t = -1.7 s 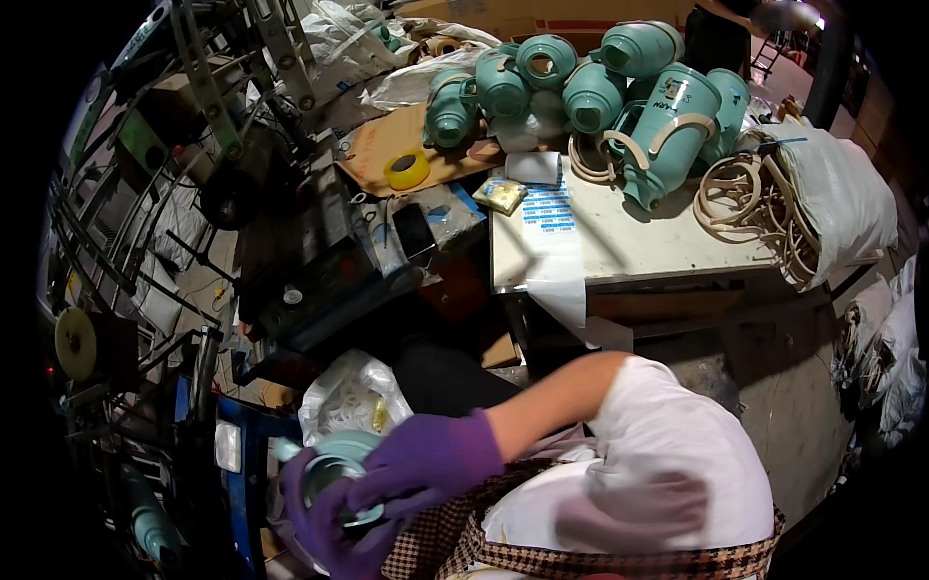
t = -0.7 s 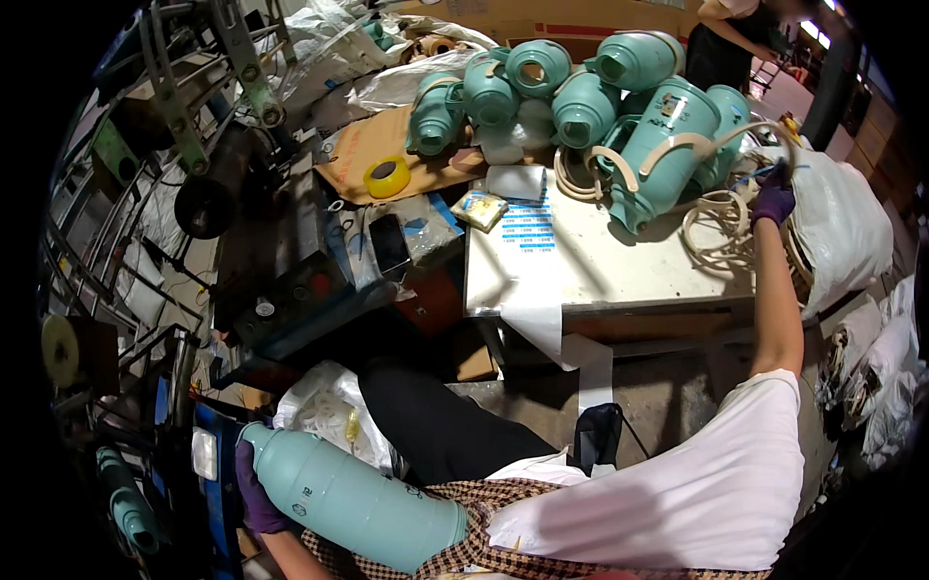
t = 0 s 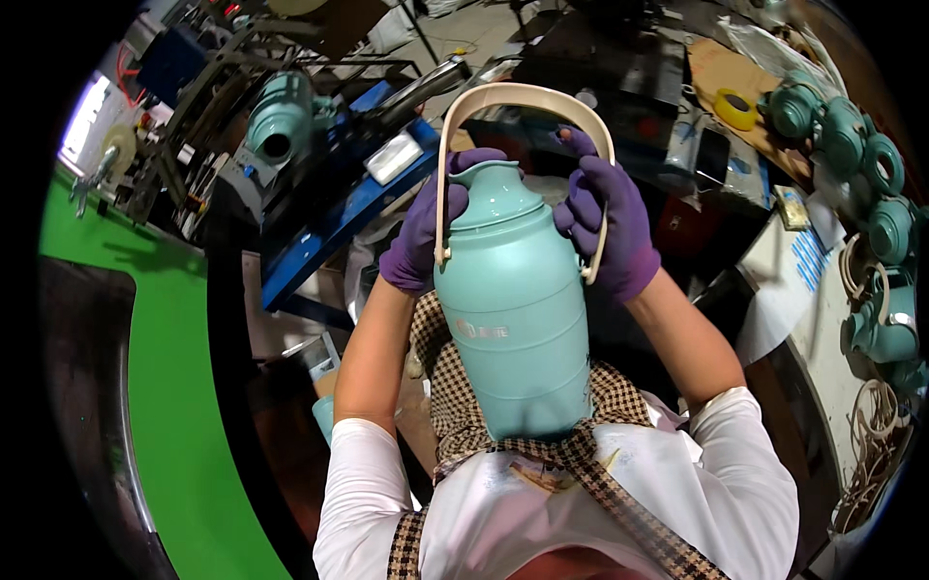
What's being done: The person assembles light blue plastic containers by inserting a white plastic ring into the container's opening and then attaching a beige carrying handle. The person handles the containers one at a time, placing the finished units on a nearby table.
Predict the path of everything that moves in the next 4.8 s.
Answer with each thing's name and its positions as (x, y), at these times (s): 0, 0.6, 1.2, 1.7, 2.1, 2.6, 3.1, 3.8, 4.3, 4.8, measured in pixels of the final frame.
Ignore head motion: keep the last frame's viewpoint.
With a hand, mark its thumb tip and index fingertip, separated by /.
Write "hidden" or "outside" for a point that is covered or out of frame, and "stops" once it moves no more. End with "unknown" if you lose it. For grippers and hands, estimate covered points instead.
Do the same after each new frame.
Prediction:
light blue plastic container: (511, 312) (501, 317) (512, 315) (492, 273) (589, 234) hidden hidden hidden hidden hidden
light blue plastic container: (282, 116) (282, 116) (282, 116) (282, 116) (282, 116) (282, 116) (285, 104) (461, 95) outside outside
beige carrying handle: (523, 94) (477, 103) (611, 198) (363, 193) (553, 50) hidden hidden hidden hidden hidden
left hand: (466, 187)/(498, 158) (399, 199)/(478, 168) (482, 276)/(482, 253) (394, 236)/(368, 188) (476, 354)/(427, 298) (460, 297)/(459, 273) (302, 131)/(305, 96) (362, 188)/(366, 154) outside (587, 124)/(576, 94)
right hand: (590, 158)/(562, 144) (559, 175)/(520, 139) (594, 142)/(514, 154) (392, 243)/(383, 205) (600, 256)/(592, 178) unknown

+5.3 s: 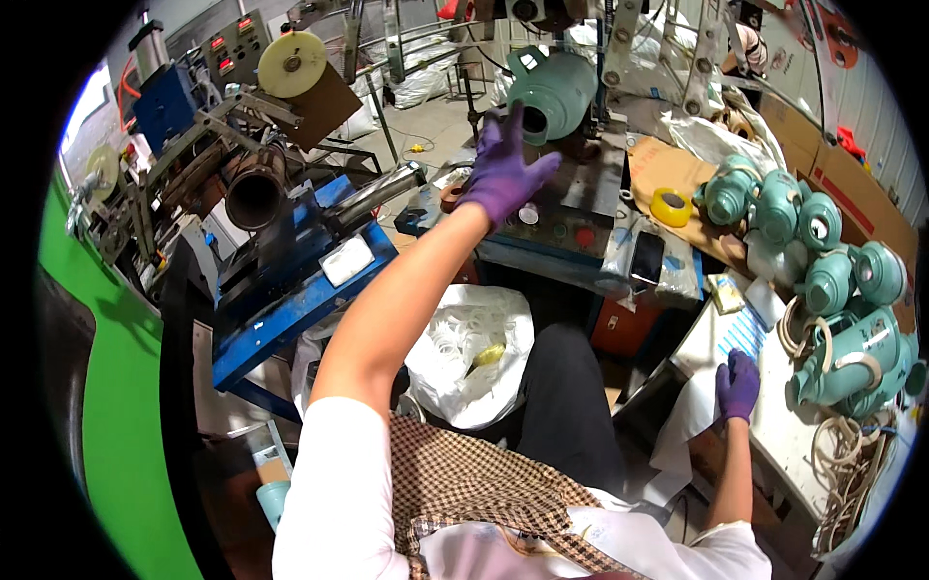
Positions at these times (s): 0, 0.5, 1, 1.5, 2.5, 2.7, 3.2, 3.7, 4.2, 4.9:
light blue plastic container: (273, 502) (273, 502) (273, 502) (273, 502) (275, 540) (282, 527) (268, 483) (333, 442) (319, 383) (332, 394)
yellow-handled knife: (488, 355) (488, 355) (488, 355) (488, 355) (488, 355) (488, 355) (488, 355) (488, 355) (488, 355) (467, 332)
left hand: (550, 158)/(515, 105) (550, 134)/(536, 95) (551, 137)/(539, 92) (360, 417)/(352, 400) (257, 548)/(253, 543) (269, 512)/(238, 505) (291, 487)/(259, 465) (398, 454)/(372, 428) (353, 391)/(319, 365) (355, 409)/(312, 389)
right hand: (728, 367)/(735, 354) (724, 371)/(726, 362) (727, 369)/(728, 362) (737, 357)/(741, 347) (537, 417)/(519, 408) (530, 430)/(508, 420) (467, 439)/(439, 421) (410, 482)/(391, 467) (416, 420)/(388, 400) (488, 363)/(485, 357)

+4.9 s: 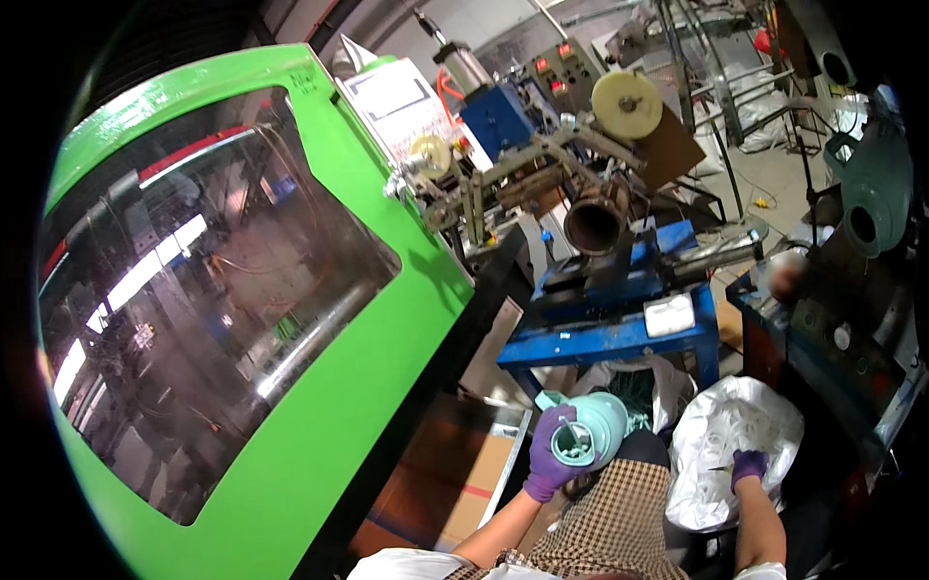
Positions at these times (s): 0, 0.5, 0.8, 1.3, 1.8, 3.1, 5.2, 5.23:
light blue plastic container: (588, 429) (649, 425) (655, 411) (589, 400) (554, 416) (538, 448) (593, 437) (591, 434)
yellow-handled knife: (739, 435) (736, 410) (734, 394) (654, 493) (608, 502) hidden hidden hidden
left hand: (598, 450)/(574, 415) (620, 440)/(608, 406) (624, 440)/(609, 402) (636, 458)/(617, 424) (606, 488)/(615, 433) (578, 493)/(554, 453) (512, 459)/(531, 437) (505, 452)/(523, 431)
right hand: (739, 470)/(741, 462) (732, 427)/(738, 414) (730, 405)/(740, 391) (649, 480)/(651, 495) (605, 476)/(582, 493) (715, 440)/(716, 412) (715, 430)/(737, 400) (709, 433)/(739, 395)

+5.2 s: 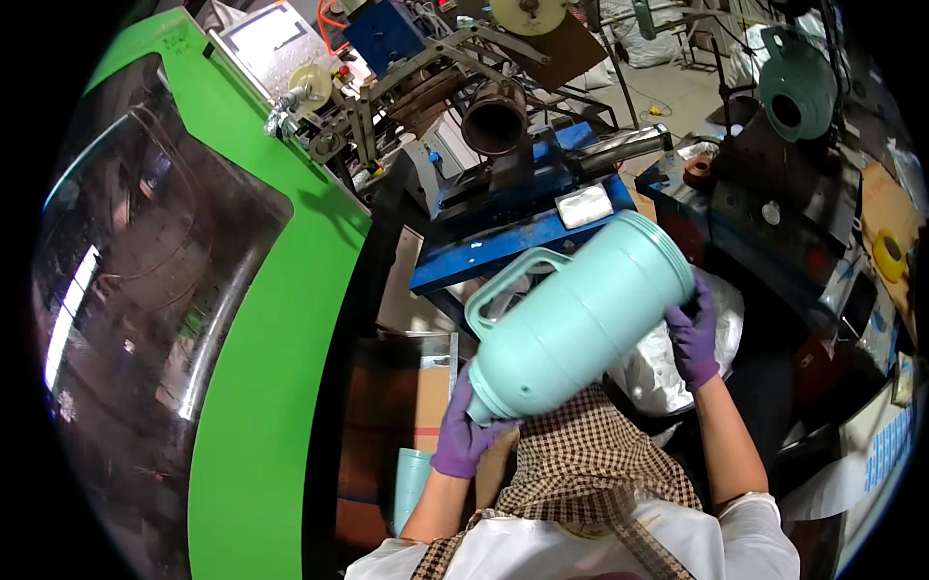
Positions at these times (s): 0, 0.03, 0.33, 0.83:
light blue plastic container: (581, 319) (573, 313) (469, 177) (504, 114)
left hand: (468, 384)/(477, 355) (457, 378)/(467, 351) (445, 246)/(426, 221) (493, 171)/(516, 153)
right hand: (666, 308)/(680, 277) (662, 311)/(681, 271) (653, 321)/(653, 305) (645, 334)/(642, 317)

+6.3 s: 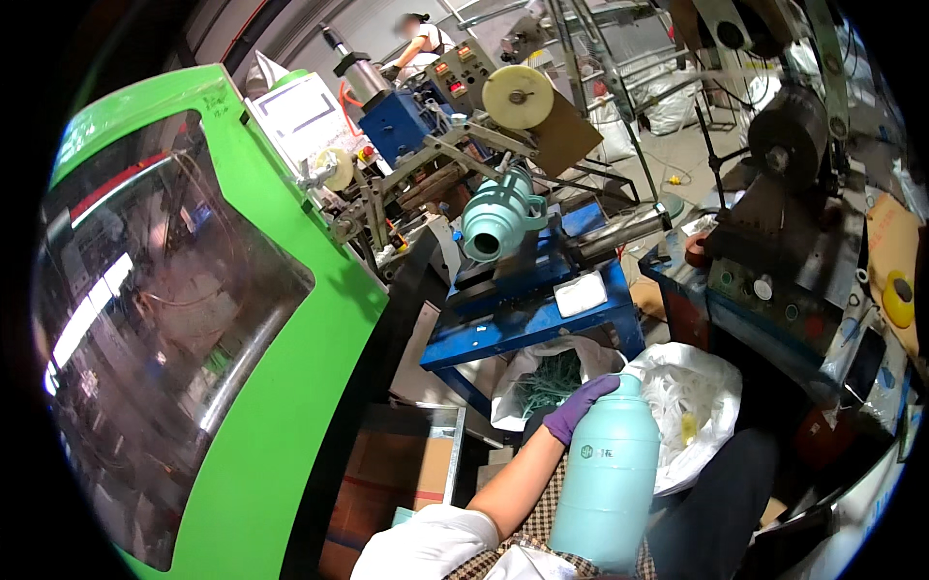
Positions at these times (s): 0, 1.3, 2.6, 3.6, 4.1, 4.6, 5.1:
light blue plastic container: (607, 478) (547, 481) (569, 477) (614, 486) hidden hidden hidden
beige carrying handle: hidden (566, 300) (565, 294) (593, 546) hidden hidden hidden
left hand: (616, 380)/(633, 381) (534, 378)/(559, 363) (522, 353)/(560, 339) (538, 481)/(582, 452) (598, 516)/(606, 511) (620, 534)/(640, 524) (486, 487)/(497, 481)
right hand: (833, 530)/(848, 517) (618, 388)/(592, 377) (615, 377)/(612, 336) (678, 368)/(667, 359) unknown

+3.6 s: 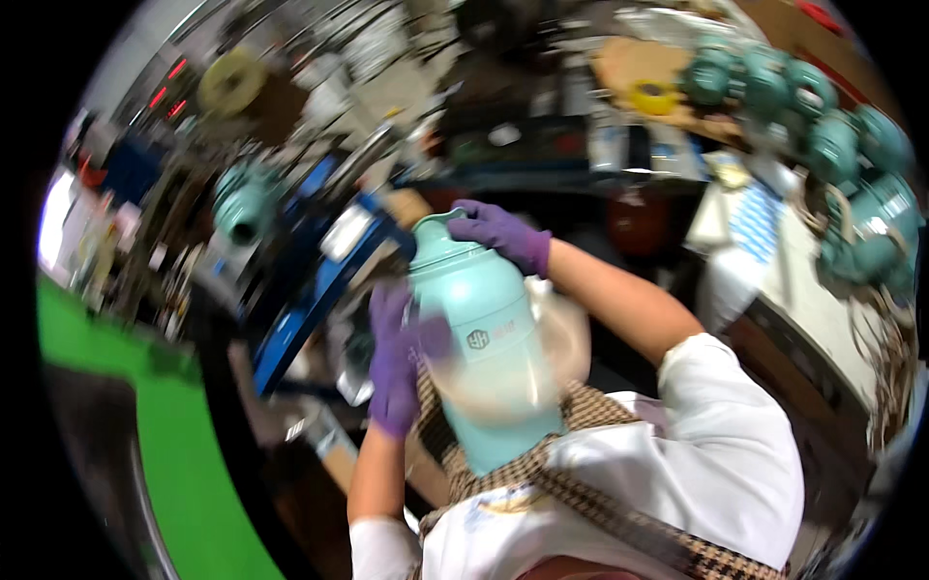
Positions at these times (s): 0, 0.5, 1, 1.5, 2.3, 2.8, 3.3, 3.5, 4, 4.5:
light blue plastic container: (482, 345) (811, 176) hidden hidden hidden hidden hidden hidden hidden hidden
light blue plastic container: (369, 550) (369, 550) (369, 550) (369, 550) (397, 544) (340, 510) (322, 473) (348, 430) (355, 418) (340, 386)
beige carrying handle: (515, 403) (918, 246) hidden hidden hidden hidden hidden hidden hidden hidden
left hand: (413, 372)/(430, 328) (495, 382)/(497, 372) (527, 380)/(533, 358) (394, 448)/(397, 437) outside/(411, 574) (342, 503)/(314, 519) (405, 461)/(368, 437) (411, 431)/(390, 418) (443, 430)/(418, 408) (413, 395)/(376, 374)
right hand: (459, 216)/(446, 219) (915, 283)/(905, 242) unknown

